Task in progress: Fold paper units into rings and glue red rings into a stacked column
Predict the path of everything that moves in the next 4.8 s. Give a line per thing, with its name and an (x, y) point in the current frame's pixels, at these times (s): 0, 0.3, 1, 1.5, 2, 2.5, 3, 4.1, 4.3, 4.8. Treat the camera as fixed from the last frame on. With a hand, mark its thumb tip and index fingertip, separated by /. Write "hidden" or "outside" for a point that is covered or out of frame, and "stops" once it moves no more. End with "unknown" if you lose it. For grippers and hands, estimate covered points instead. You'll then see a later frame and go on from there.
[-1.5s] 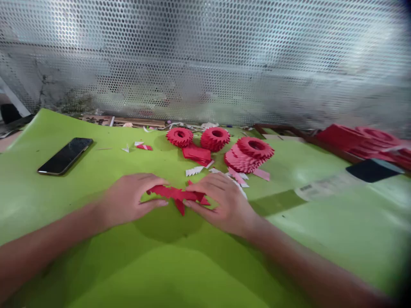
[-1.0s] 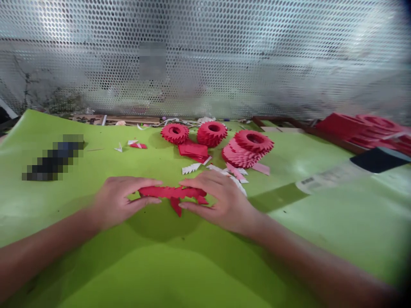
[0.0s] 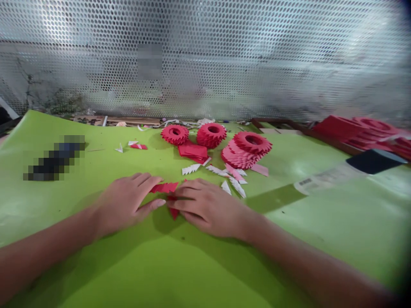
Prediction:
red folded paper chain (ring): (162, 188) (159, 191) (157, 192) (158, 204) (156, 210) (157, 210) (157, 210) (161, 193) (160, 200) (168, 208)
short red folded paper segment: (173, 208) (171, 209) (190, 198) (183, 207) (184, 210) (184, 210) (182, 209) hidden hidden hidden
left hand: (163, 200)/(161, 184) (156, 194)/(161, 190) (158, 195)/(165, 186) (166, 207)/(173, 203) (168, 212)/(176, 212) (169, 214)/(175, 213) (167, 214)/(173, 211) (164, 203)/(162, 167) (163, 208)/(159, 163) (167, 216)/(178, 196)
right hand: (178, 211)/(166, 208) (174, 210)/(171, 205) (182, 198)/(185, 195) (188, 203)/(186, 204) (192, 211)/(179, 212) (191, 209)/(179, 212) (192, 208)/(184, 209) (181, 199)/(191, 211) (178, 200)/(186, 209) (175, 196)/(179, 208)

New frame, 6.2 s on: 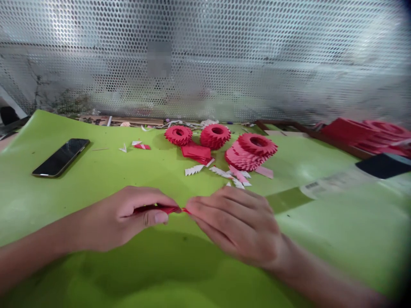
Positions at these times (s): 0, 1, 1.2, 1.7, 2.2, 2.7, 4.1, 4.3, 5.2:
red folded paper chain (ring): (157, 209) (158, 211) (158, 211) (165, 205) (165, 200) (183, 199) (178, 196) (179, 202) (179, 201)
left hand: (169, 211)/(179, 213) (170, 213)/(176, 213) (169, 213)/(176, 211) (167, 206)/(171, 201) (167, 208)/(170, 178) (147, 187)/(145, 180) (161, 201)/(152, 201) (163, 204)/(155, 210) (171, 209)/(173, 187)
right hand: (194, 211)/(188, 209) (190, 218)/(184, 220) (189, 219)/(183, 220) (180, 206)/(182, 213) (186, 205)/(190, 213) (212, 182)/(196, 200) (181, 200)/(183, 215) (179, 208)/(187, 221) (182, 203)/(184, 219)

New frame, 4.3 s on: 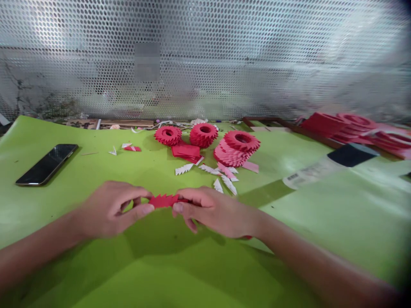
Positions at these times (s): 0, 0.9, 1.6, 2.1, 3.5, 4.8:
red folded paper chain (ring): (168, 201) (169, 200) (169, 211) (167, 207) (175, 182) (168, 205)
left hand: (153, 204)/(146, 211) (161, 209)/(164, 187) (163, 212)/(165, 207) (169, 211)/(166, 204) (148, 182)/(150, 176) (162, 207)/(143, 225)
right hand: (168, 207)/(177, 219) (171, 202)/(175, 217) (167, 224)/(175, 225) (165, 214)/(172, 218) (186, 176)/(176, 187) (166, 204)/(181, 218)

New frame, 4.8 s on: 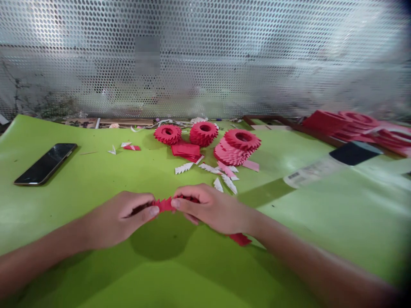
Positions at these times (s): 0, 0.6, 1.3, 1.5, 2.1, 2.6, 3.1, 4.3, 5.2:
red folded paper chain (ring): (167, 204) (169, 196) (167, 207) (167, 209) (166, 208) (168, 210) (166, 204) (163, 192) (150, 205)
left hand: (161, 207)/(142, 224) (167, 215)/(152, 233) (165, 207)/(148, 226) (166, 209)/(147, 228) (168, 208)/(152, 225) (168, 208)/(151, 226) (160, 212)/(162, 212) (159, 195)/(155, 207) (124, 159)/(145, 185)
right hand: (165, 204)/(180, 217) (170, 187)/(180, 205) (168, 203)/(180, 218) (168, 205)/(180, 218) (163, 198)/(178, 213) (165, 209)/(183, 219) (164, 211)/(175, 213) (171, 180)/(174, 196) (171, 198)/(169, 196)

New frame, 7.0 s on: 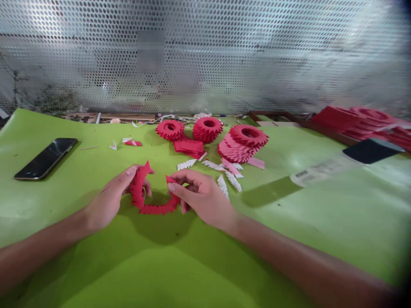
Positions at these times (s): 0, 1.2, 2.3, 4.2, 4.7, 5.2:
red folded paper chain (ring): (153, 208) (161, 197) (157, 208) (158, 224) stops
left hand: (135, 164)/(151, 174) (147, 194)/(153, 178) (125, 174)/(141, 206) unknown
right hand: (166, 183)/(167, 186) (177, 173)/(179, 177) (171, 200)/(166, 198) (168, 224)/(168, 230) stops

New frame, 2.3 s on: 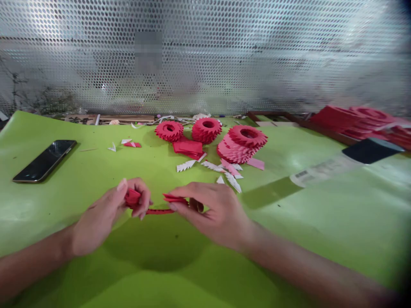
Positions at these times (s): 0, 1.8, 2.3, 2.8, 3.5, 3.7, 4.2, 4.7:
red folded paper chain (ring): (156, 210) (156, 227) (156, 227) (157, 224) (159, 202) (158, 207) (157, 212) (158, 203)
right hand: (169, 202)/(165, 200) (167, 226)/(167, 232) (166, 228)/(167, 233) (165, 227)/(166, 231) (168, 188)/(163, 188) (165, 190)/(164, 193) (163, 197)/(163, 198) (167, 185)/(165, 196)

